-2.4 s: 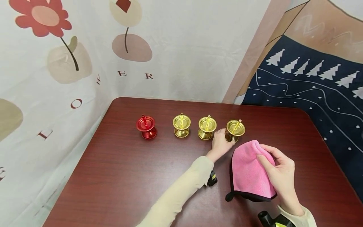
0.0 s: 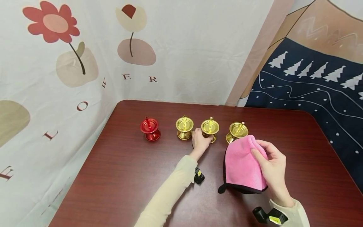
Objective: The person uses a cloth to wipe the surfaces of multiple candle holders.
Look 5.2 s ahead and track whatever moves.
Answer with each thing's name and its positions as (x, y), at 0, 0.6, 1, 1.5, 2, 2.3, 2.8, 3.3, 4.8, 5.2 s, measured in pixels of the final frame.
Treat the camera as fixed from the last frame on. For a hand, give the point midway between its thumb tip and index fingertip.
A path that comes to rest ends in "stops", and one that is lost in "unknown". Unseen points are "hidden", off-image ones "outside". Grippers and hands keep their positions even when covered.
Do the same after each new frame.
pink cloth with black trim: (244, 165) (232, 158) (228, 150) (222, 150) (222, 149) (223, 151) (221, 147) (220, 144) (217, 140) (215, 142)
left hand: (205, 134) (205, 138) (203, 141) (201, 141) (200, 140) (199, 139) (197, 136) (197, 135) (197, 130) (197, 130)
right hand: (249, 146) (242, 143) (238, 138) (224, 134) (224, 130) (224, 131) (227, 128) (221, 130) (222, 128) (218, 129)

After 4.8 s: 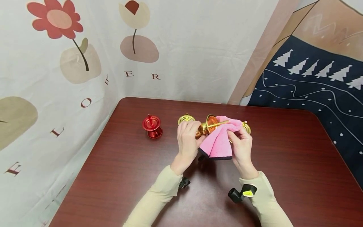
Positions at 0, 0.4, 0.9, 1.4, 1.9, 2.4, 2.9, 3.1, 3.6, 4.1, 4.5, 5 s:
pink cloth with black trim: (219, 139) (218, 141) (227, 135) (218, 140) (218, 139) (216, 138) (211, 142) (213, 137) (213, 120) (216, 131) (210, 148) (210, 142)
gold candle holder: (208, 127) (208, 127) (205, 126) (206, 124) (203, 122) (200, 123) (200, 124) (198, 125) (204, 134) (199, 128) (200, 125) (197, 124)
left hand: (199, 129) (199, 129) (198, 129) (198, 126) (194, 124) (193, 126) (191, 125) (191, 127) (198, 137) (194, 131) (190, 127) (188, 125)
right hand: (224, 127) (220, 128) (233, 124) (219, 127) (219, 129) (217, 127) (209, 131) (211, 130) (215, 123) (213, 127) (208, 131) (207, 131)

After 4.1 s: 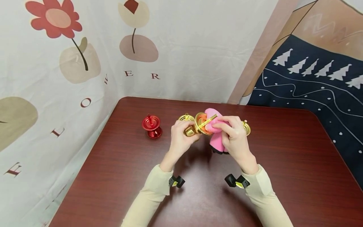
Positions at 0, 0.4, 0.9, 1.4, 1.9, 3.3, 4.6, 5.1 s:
pink cloth with black trim: (216, 131) (210, 147) (210, 141) (218, 128) (220, 128) (211, 149) (212, 142) (211, 142)
gold candle holder: (199, 127) (200, 125) (197, 123) (201, 128) (202, 129) (209, 124) (215, 118) (215, 118)
left hand: (194, 130) (190, 126) (188, 125) (196, 131) (197, 132) (199, 133) (199, 124) (199, 124)
right hand: (213, 126) (208, 130) (207, 130) (218, 122) (216, 122) (212, 126) (217, 123) (217, 121)

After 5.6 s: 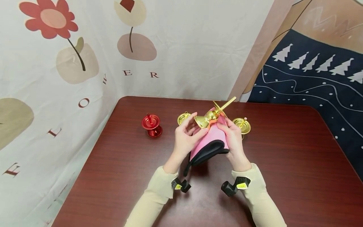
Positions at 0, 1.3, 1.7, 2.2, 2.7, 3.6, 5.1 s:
gold candle holder: (212, 115) (205, 111) (206, 112) (208, 113) (205, 110) stops
left hand: (197, 122) (191, 120) (191, 119) (192, 120) (190, 117) stops
right hand: (212, 120) (207, 128) (206, 126) (205, 120) (207, 126) stops

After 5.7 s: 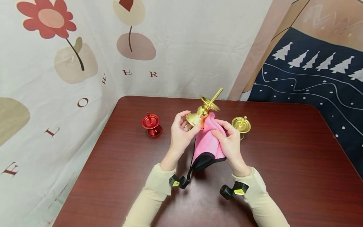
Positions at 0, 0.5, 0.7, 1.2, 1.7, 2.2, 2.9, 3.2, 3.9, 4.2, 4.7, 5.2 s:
pink cloth with black trim: (208, 143) (211, 143) (212, 143) (213, 143) (215, 146) (225, 151) (233, 158) stops
gold candle holder: (203, 112) (201, 115) (201, 115) (198, 119) (199, 116) (203, 113) (211, 116) (214, 118) (217, 121) (218, 122) (217, 124) (216, 125)
left hand: (190, 119) (192, 122) (192, 122) (193, 125) (194, 121) (198, 118) (206, 120) (209, 121) (211, 125) (212, 126) (210, 128) (210, 129)
right hand: (208, 125) (207, 127) (208, 127) (208, 127) (211, 130) (222, 135) (232, 142) stops

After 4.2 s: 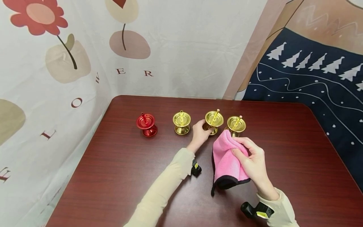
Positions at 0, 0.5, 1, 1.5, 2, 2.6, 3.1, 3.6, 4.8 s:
pink cloth with black trim: (229, 160) (228, 160) (227, 160) (228, 160) (227, 156) (225, 156) (224, 155) (223, 150) (218, 138)
gold candle holder: (181, 123) (181, 123) (181, 123) (181, 123) (181, 123) (181, 123) (183, 123) (183, 123) (200, 135)
left hand: (207, 126) (206, 127) (206, 128) (202, 130) (186, 135) (175, 127) (177, 127) (178, 126) (192, 132)

